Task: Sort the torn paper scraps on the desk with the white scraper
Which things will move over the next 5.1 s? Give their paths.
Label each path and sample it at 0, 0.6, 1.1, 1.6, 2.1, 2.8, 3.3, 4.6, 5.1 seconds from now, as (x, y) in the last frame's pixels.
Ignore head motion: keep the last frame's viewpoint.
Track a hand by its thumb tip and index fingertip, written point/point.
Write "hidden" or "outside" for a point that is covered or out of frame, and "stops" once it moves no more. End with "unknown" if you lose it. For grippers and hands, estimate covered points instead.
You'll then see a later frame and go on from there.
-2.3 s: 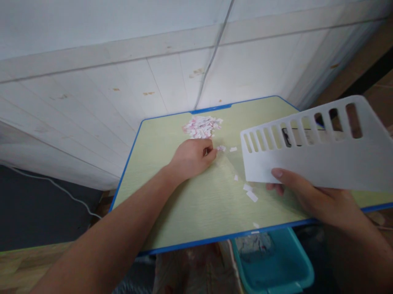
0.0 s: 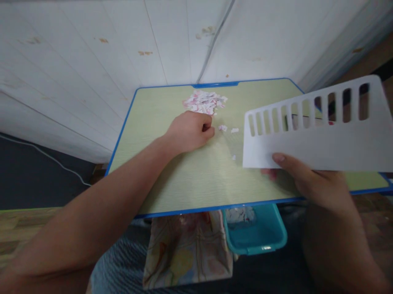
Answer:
white slotted plastic scraper: (319, 135) (304, 137) (300, 151) (334, 98) (278, 76) (262, 89) (262, 89) (266, 85) (268, 84)
small white paper scrap: (235, 131) (235, 131) (235, 131) (235, 131) (235, 131) (231, 134) (228, 139) (236, 135) (232, 145)
left hand: (210, 130)/(205, 135) (209, 129)/(204, 134) (205, 124)/(200, 132) (199, 117)/(194, 125) (201, 121)/(192, 129) stops
right hand: (269, 155)/(277, 174) (257, 154)/(269, 175) (276, 172)/(281, 161) (273, 121)/(280, 144) (242, 104)/(246, 120) (237, 118)/(246, 126) (241, 117)/(249, 124) (241, 115)/(251, 124) (238, 116)/(248, 126)

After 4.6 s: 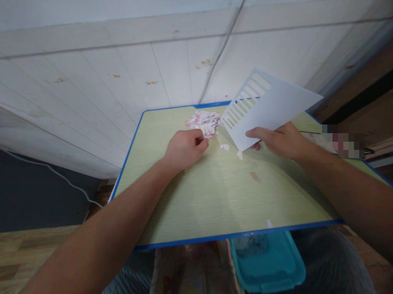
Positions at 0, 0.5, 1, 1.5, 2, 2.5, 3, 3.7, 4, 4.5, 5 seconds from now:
white slotted plastic scraper: (266, 107) (267, 107) (259, 114) (266, 106) (263, 111) (260, 116) (261, 112) (251, 132) (256, 127) (260, 130) (331, 170)
small white paper scrap: (240, 154) (237, 165) (237, 165) (236, 153) (233, 157) (242, 167) (242, 168) (242, 177) (248, 190) stops
left hand: (206, 140)/(198, 149) (205, 141)/(197, 149) (205, 140)/(198, 149) (205, 140)/(198, 149) (205, 140)/(197, 148) (205, 140)/(197, 149) (205, 140)/(198, 149) (205, 140)/(199, 149) (206, 138)/(199, 148) (201, 133)/(195, 142) (195, 130)/(194, 137)

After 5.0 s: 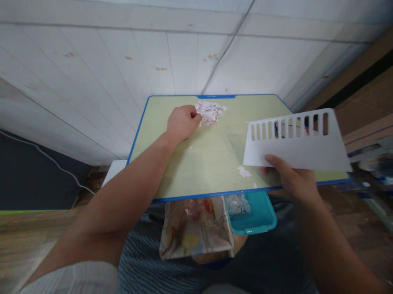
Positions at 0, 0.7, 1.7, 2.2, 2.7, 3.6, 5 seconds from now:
white slotted plastic scraper: (298, 144) (288, 150) (279, 120) (206, 150) (239, 119) (192, 166) (219, 169)
left hand: (198, 116)/(196, 121) (154, 143)/(149, 134) (153, 148)/(146, 142) stops
right hand: (265, 153)/(272, 169) (263, 162)/(270, 166) (274, 135)/(274, 125) (225, 166)/(220, 159) (250, 134)/(251, 129) (209, 172)/(198, 164) (216, 193)/(210, 183)

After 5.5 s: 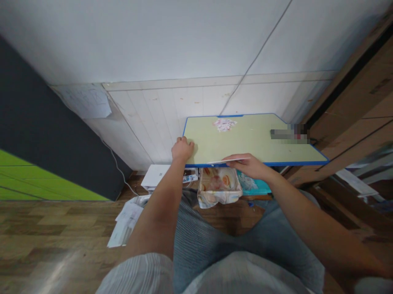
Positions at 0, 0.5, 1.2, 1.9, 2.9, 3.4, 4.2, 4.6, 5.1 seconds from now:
white slotted plastic scraper: (226, 161) (249, 123) (221, 126) (227, 129) (239, 147) (244, 128) (249, 126) (244, 129) (248, 126)
pile of torn paper scraps: (225, 125) (225, 125) (221, 122) (222, 119) (225, 138) (225, 141) (225, 142) (224, 142) (220, 142)
left hand: (191, 143)/(186, 141) (189, 143)/(186, 141) (198, 126)/(196, 125) (198, 127)/(198, 126) stops
right hand: (226, 165)/(222, 162) (242, 128)/(242, 133) (228, 128)/(221, 126) (229, 131)/(224, 127) (241, 151)/(233, 143) (240, 136)/(240, 139) (247, 136)/(248, 141) (243, 138)/(245, 144) (247, 133)/(250, 139)

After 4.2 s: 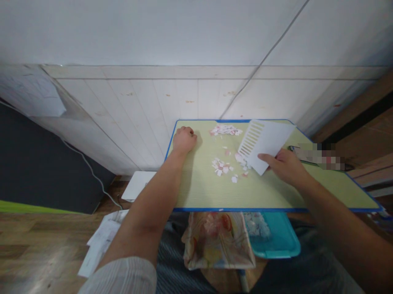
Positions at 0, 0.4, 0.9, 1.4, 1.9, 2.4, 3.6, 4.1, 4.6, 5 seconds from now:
white slotted plastic scraper: (263, 143) (257, 148) (262, 142) (271, 135) (271, 138) (304, 144) (273, 155) (272, 148) (271, 147) (269, 146)
right hand: (260, 156)/(260, 164) (255, 161)/(257, 170) (260, 152)/(262, 159) (266, 149)/(269, 158) (264, 152)/(265, 159) (281, 150)/(279, 155) (249, 179)/(241, 169) (250, 169)/(255, 174) (247, 172)/(243, 169) unknown

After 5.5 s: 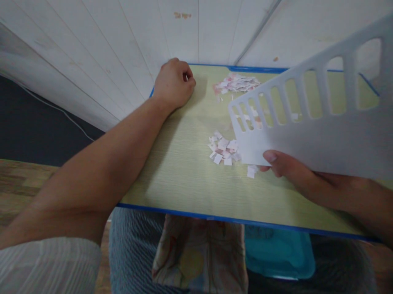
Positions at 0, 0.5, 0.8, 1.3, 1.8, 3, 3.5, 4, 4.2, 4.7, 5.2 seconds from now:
white slotted plastic scraper: (325, 121) (326, 115) (326, 119) (326, 113) (331, 112) (324, 117) (309, 137) (296, 153) (292, 159) (299, 138) outside
square white paper scrap: (251, 172) (251, 172) (251, 172) (251, 172) (251, 172) (249, 183) (267, 202) (283, 220) (288, 227) hidden hidden
right hand: (266, 159)/(273, 171) (268, 160)/(267, 159) (262, 161)/(267, 166) (265, 154)/(269, 164) (269, 160)/(279, 167) (267, 166)/(276, 176) unknown

